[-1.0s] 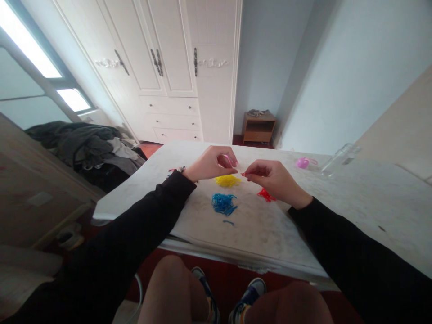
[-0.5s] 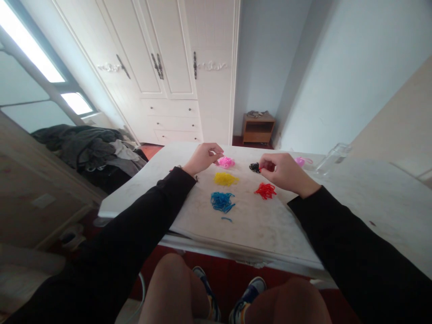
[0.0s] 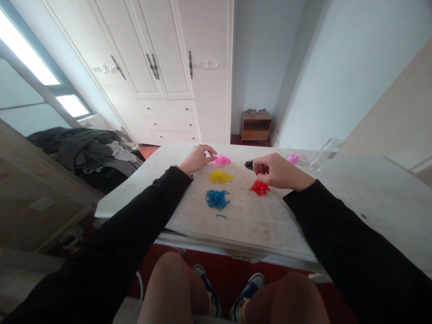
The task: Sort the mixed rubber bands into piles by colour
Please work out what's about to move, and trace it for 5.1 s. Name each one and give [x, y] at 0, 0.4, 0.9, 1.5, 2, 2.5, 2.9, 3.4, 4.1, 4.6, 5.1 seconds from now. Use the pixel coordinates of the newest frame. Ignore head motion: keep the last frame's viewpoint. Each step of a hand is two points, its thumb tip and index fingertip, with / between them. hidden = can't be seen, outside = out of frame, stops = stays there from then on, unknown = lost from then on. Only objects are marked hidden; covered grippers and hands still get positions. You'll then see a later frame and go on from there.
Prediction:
black rubber band: hidden hidden hidden hidden hidden [220, 165] [225, 166] [226, 168] [252, 154] [254, 160] hidden
left hand: [217, 158]/[216, 157] [212, 154]/[213, 156] [200, 167]/[199, 168] [193, 179]/[199, 173] [199, 169]/[207, 164] [220, 167]/[216, 161] [224, 169]/[218, 163] [225, 173]/[221, 167] [225, 174]/[225, 172] [221, 164]/[221, 164] [219, 164]/[220, 164]
right hand: [262, 176]/[262, 177] [263, 182]/[261, 184] [259, 177]/[259, 180] [254, 179]/[257, 183] [253, 179]/[256, 183] [250, 178]/[250, 180] [239, 188]/[226, 176] [236, 183]/[226, 173] [254, 159]/[251, 157] [258, 161]/[254, 161] [252, 168]/[249, 165]

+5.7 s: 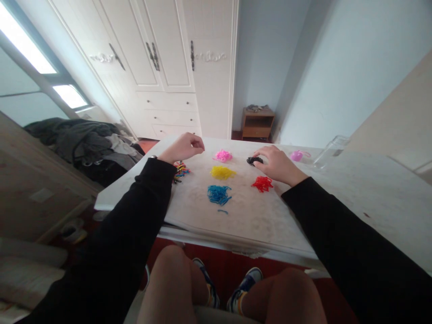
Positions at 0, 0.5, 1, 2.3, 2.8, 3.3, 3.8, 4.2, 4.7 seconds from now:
black rubber band: hidden hidden hidden hidden [210, 150] [251, 153] [257, 150] [259, 159] hidden
red rubber band: hidden hidden hidden hidden [211, 155] [227, 155] [243, 156] [241, 156] [245, 158]
left hand: [202, 152]/[203, 153] [191, 158]/[189, 159] [191, 164]/[191, 160] [191, 159]/[194, 153] [213, 155]/[208, 145] [252, 157]/[248, 148] [247, 156]/[242, 152] [247, 154]/[241, 151] [250, 157]/[242, 152]
right hand: [255, 162]/[252, 160] [255, 163]/[253, 162] [255, 164]/[253, 164] [254, 165]/[253, 167] [254, 163]/[252, 165] [253, 154]/[252, 157] [262, 151]/[262, 154] [260, 156]/[261, 159] [245, 161]/[247, 158]

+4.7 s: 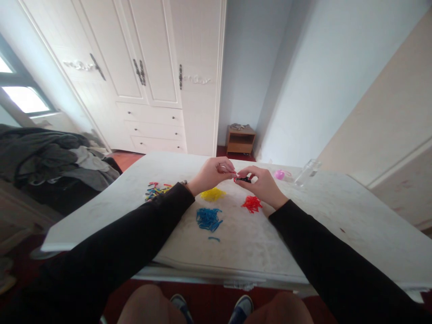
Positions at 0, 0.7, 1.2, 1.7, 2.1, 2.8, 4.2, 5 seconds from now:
red rubber band: [235, 178] [236, 178] [237, 174] [237, 173] [238, 175] [240, 185] [249, 191] hidden
left hand: [240, 178]/[232, 172] [239, 178]/[235, 176] [239, 178]/[235, 174] [238, 176]/[235, 175] [241, 177]/[235, 176] [241, 176]/[236, 174] [229, 169]/[226, 171] [229, 170]/[226, 173]
right hand: [235, 181]/[237, 178] [236, 178]/[236, 180] [240, 174]/[236, 174] [237, 178]/[236, 175] [238, 177]/[236, 178] [242, 186]/[244, 187] [241, 179]/[250, 195] [235, 189]/[245, 199]

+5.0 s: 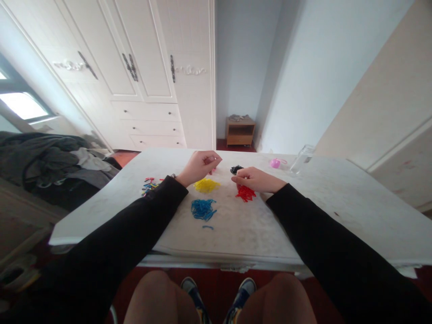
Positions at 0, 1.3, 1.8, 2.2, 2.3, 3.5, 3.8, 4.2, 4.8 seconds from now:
bunch of mixed rubber bands: hidden [163, 188] [164, 183] [162, 178] [162, 177] [213, 159] [220, 166] stops
left hand: [222, 161]/[220, 164] [167, 187]/[162, 186] [166, 184]/[160, 183] [162, 180]/[156, 180] [162, 180]/[157, 177] [218, 163]/[215, 160] [223, 171]/[223, 168] [224, 173]/[222, 167] [225, 177]/[224, 170]
right hand: [227, 179]/[239, 189] [236, 171]/[238, 181] [234, 171]/[237, 181] [235, 172]/[237, 181] [234, 172]/[237, 181] [235, 169]/[237, 177] [228, 174]/[229, 175] [238, 173]/[240, 177] [236, 177]/[239, 177]

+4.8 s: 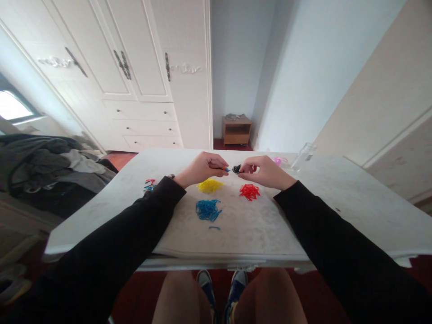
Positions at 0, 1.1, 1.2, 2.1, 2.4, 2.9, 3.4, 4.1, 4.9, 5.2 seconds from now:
blue rubber band: [228, 169] [230, 176] [224, 190] hidden hidden hidden hidden hidden hidden hidden
blue rubber band: hidden hidden hidden hidden hidden [228, 173] [220, 206] hidden hidden hidden
right hand: [239, 176]/[242, 176] [234, 178]/[234, 180] [229, 190]/[229, 191] [217, 234]/[212, 217] [217, 198]/[221, 195] [231, 173]/[231, 176] [221, 204]/[224, 205] [229, 176]/[224, 176] [230, 171]/[230, 173] [231, 171]/[232, 173]

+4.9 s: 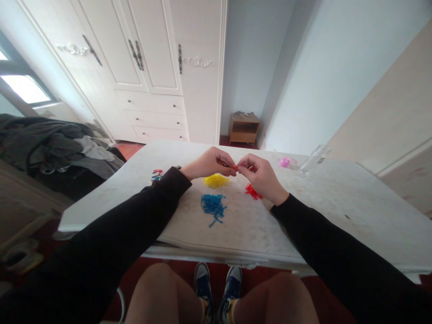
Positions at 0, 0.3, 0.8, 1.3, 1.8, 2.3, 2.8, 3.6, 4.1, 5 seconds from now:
bunch of mixed rubber bands: [231, 167] [231, 166] [229, 165] [215, 154] [212, 154] [221, 154] [226, 166] [229, 168] [227, 169] hidden
red rubber band: [236, 168] [237, 168] [249, 169] [256, 179] hidden hidden hidden hidden hidden hidden
yellow rubber band: hidden hidden hidden hidden hidden hidden [228, 167] [235, 167] [235, 168] [218, 184]
left hand: [236, 176]/[236, 171] [239, 172]/[234, 169] [237, 167]/[231, 165] [219, 159]/[219, 159] [214, 156]/[217, 158] [229, 158]/[226, 156] [234, 167]/[233, 166] [237, 165]/[239, 169] [238, 166]/[235, 171] [223, 166]/[223, 173]
right hand: [237, 167]/[238, 170] [239, 167]/[240, 170] [250, 167]/[251, 169] [259, 178]/[262, 180] [259, 178]/[262, 180] [256, 177]/[260, 180] [244, 171]/[247, 177] [241, 167]/[243, 172] [239, 167]/[240, 171] [219, 189]/[218, 191]

